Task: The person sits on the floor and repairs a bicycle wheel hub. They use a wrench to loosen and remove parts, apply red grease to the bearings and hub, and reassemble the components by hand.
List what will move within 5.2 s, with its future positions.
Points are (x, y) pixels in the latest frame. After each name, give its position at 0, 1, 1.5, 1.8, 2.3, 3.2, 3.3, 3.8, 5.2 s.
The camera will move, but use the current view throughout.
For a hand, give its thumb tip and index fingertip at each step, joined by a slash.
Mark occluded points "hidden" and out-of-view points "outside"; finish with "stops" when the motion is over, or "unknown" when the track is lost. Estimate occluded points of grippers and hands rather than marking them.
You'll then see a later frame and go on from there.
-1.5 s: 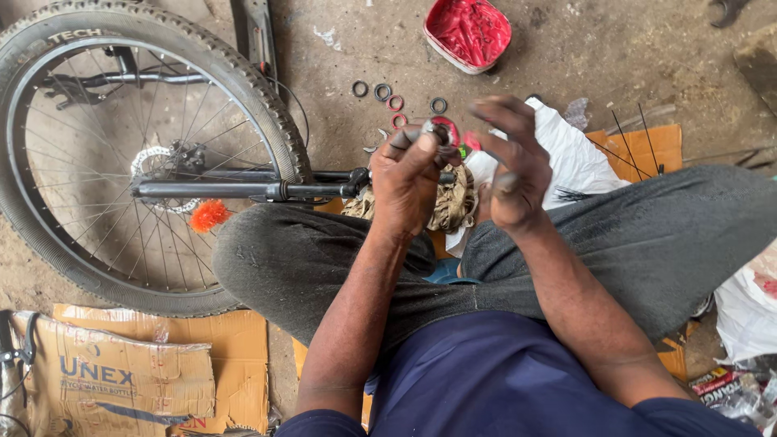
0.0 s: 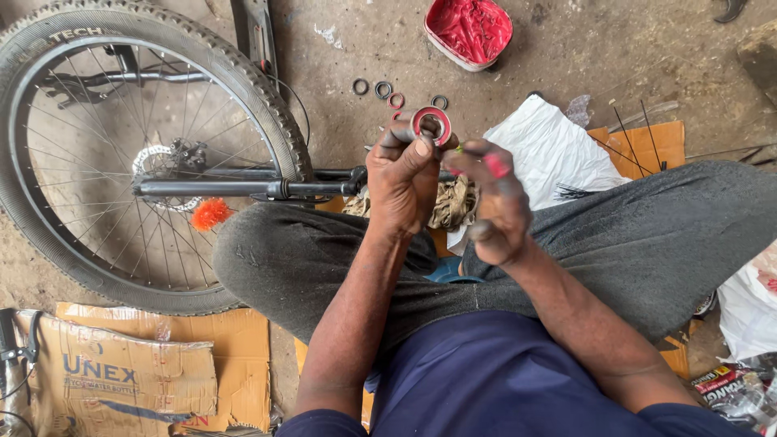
greased metal bearing cup: (431, 125) (435, 122) (389, 90) (356, 114) (312, 113) stops
bicycle wheel with suspension fork: (164, 174) (164, 174) (164, 174) (164, 174) (164, 174) (134, 187) (131, 188) (145, 191) (145, 187)
left hand: (424, 142)/(419, 134) (423, 135)/(423, 127) (403, 94)/(398, 95) (364, 107)/(358, 112) (334, 124)/(334, 124) (317, 189)/(315, 168) (327, 200)/(322, 180) (310, 132)/(309, 121) (302, 105)/(298, 114)
right hand: (477, 218)/(489, 144) (463, 194)/(466, 119) (510, 32)/outside (477, 83)/(478, 40) (462, 96)/(461, 68) (384, 88)/(365, 63) (382, 92)/(356, 64) (367, 160)/(355, 137) (356, 142)/(348, 126)

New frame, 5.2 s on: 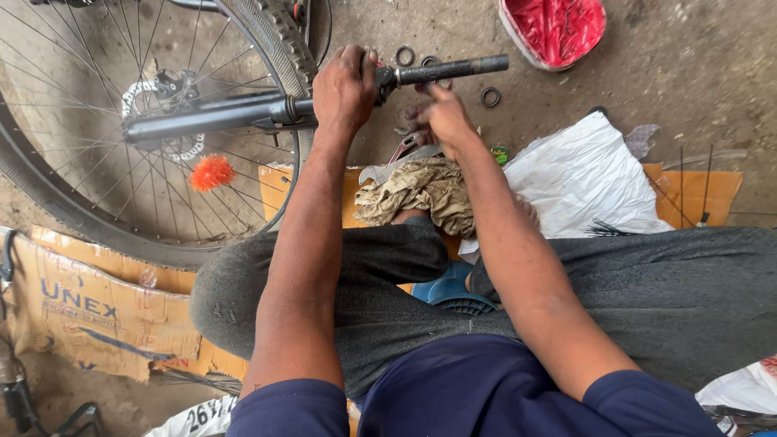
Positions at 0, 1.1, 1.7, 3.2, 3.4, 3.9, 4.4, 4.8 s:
right hand: (423, 114)/(417, 89) (414, 107)/(411, 65) (413, 104)/(418, 66) (410, 117)/(406, 85) (416, 107)/(411, 90) (397, 120)/(403, 95) (427, 112)/(424, 85) (595, 72)/(585, 32)

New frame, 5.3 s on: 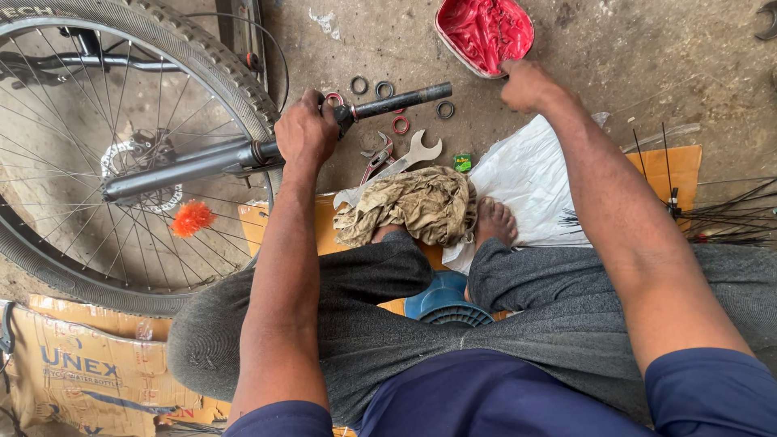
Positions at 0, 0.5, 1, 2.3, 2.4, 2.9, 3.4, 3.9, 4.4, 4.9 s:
bicycle wheel with suspension fork: (143, 172) (141, 174) (140, 174) (139, 169) (138, 171) (136, 169) (139, 163) (141, 162) (140, 164) (121, 154)
dirty beige rag: (409, 205) (409, 205) (409, 205) (409, 205) (409, 205) (409, 205) (409, 205) (409, 205) (409, 205) (393, 241)
left hand: (326, 102)/(319, 103) (326, 102)/(318, 103) (327, 103)/(320, 105) (326, 105)/(320, 104) (326, 105)/(319, 105) (325, 105)/(318, 104) (329, 105)/(321, 103) (329, 105)/(321, 102) (330, 106)/(320, 103) (339, 115)/(327, 111)
right hand: (515, 92)/(502, 64) (484, 100)/(469, 79) (461, 114)/(453, 89) (447, 126)/(453, 101) (450, 125)/(456, 98) (454, 127)/(456, 97) (470, 107)/(464, 89) (473, 102)/(489, 70) (430, 155)/(441, 128) (404, 205)/(400, 194)

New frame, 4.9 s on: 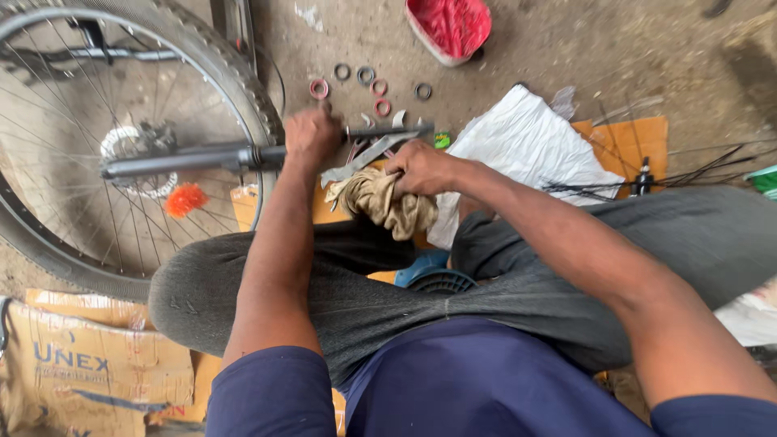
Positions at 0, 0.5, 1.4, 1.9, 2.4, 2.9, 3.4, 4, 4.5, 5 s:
bicycle wheel with suspension fork: (141, 158) (165, 159) stops
dirty beige rag: (386, 199) (403, 122) (454, 115) (381, 93) (603, 114) (646, 86) (587, 90) (571, 79) (531, 104) (531, 104)
small green box: (442, 141) hidden hidden hidden hidden hidden hidden hidden (491, 86) (435, 122)
left hand: (338, 117)/(327, 115) (306, 45)/(308, 48) (402, 100)/(386, 86) (426, 112)/(411, 100) (588, 77)/(584, 40) (474, 123)/(471, 112) (479, 126)/(477, 122) (499, 96)/(497, 90) (479, 56)/(485, 67) (394, 80)/(431, 105)
right hand: (399, 190)/(395, 181) (427, 78)/(412, 70) (418, 98)/(418, 60) (378, 164)/(398, 64) (576, 120)/(622, 73) (654, 86)/(692, 57) (622, 97)/(624, 85) (599, 83)/(597, 76) (534, 90)/(529, 48) (439, 146)/(449, 108)

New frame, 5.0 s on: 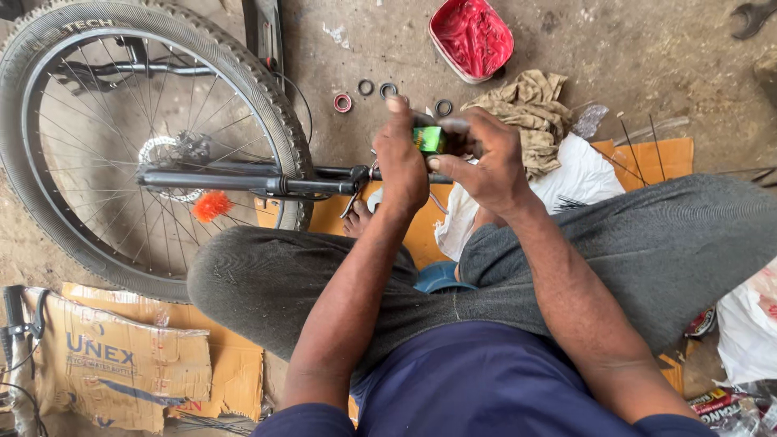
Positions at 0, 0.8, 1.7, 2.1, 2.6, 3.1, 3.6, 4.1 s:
small green box: (427, 138) (431, 154) (438, 148) (439, 153) (441, 146) (436, 148) (410, 162) (409, 162)
left hand: (390, 98)/(426, 122) (413, 121)/(433, 138) (413, 117)/(431, 133) (417, 117)/(435, 139) (426, 120)/(427, 133) (421, 120)/(421, 134) (394, 130)/(392, 154) (397, 127)/(399, 148)
right hand: (432, 162)/(442, 125) (433, 130)/(441, 139) (454, 127)/(461, 117) (470, 148)/(458, 140) (454, 147)/(447, 124) (439, 142)/(442, 137) (417, 168)/(415, 160) (423, 161)/(428, 157)

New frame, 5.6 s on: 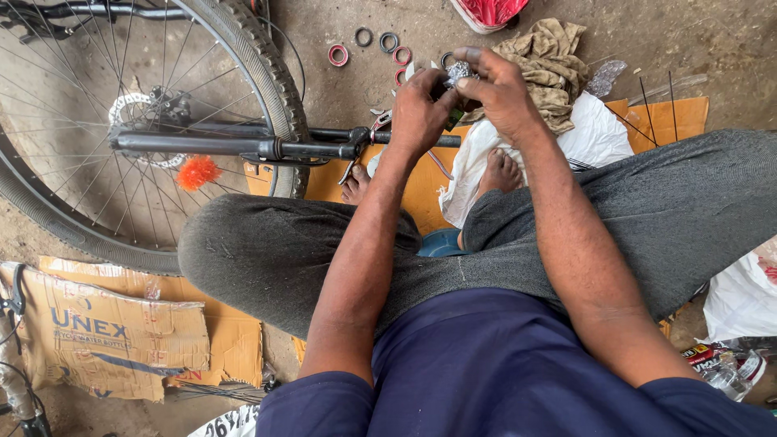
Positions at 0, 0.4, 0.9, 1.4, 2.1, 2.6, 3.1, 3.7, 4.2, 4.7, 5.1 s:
small green box: (453, 117) (413, 55) stops
clear packet of ball bearings: (459, 74) (443, 75) (437, 75) (430, 80) (439, 81) (707, 43) hidden hidden outside outside outside
left hand: (456, 92)/(445, 79) (439, 83)/(439, 82) (431, 67)/(434, 63) (409, 62)/(420, 58) (452, 80)/(448, 71) (710, 75)/(707, 61) outside outside outside outside outside
right hand: (462, 86)/(459, 58) (446, 83)/(448, 64) (443, 86)/(447, 75) (464, 53)/(467, 48) (462, 58)/(461, 49) (752, 82)/(759, 72) outside (584, 339)/(603, 334) (588, 323)/(619, 318) (623, 256)/(662, 237) (688, 243)/(723, 229)

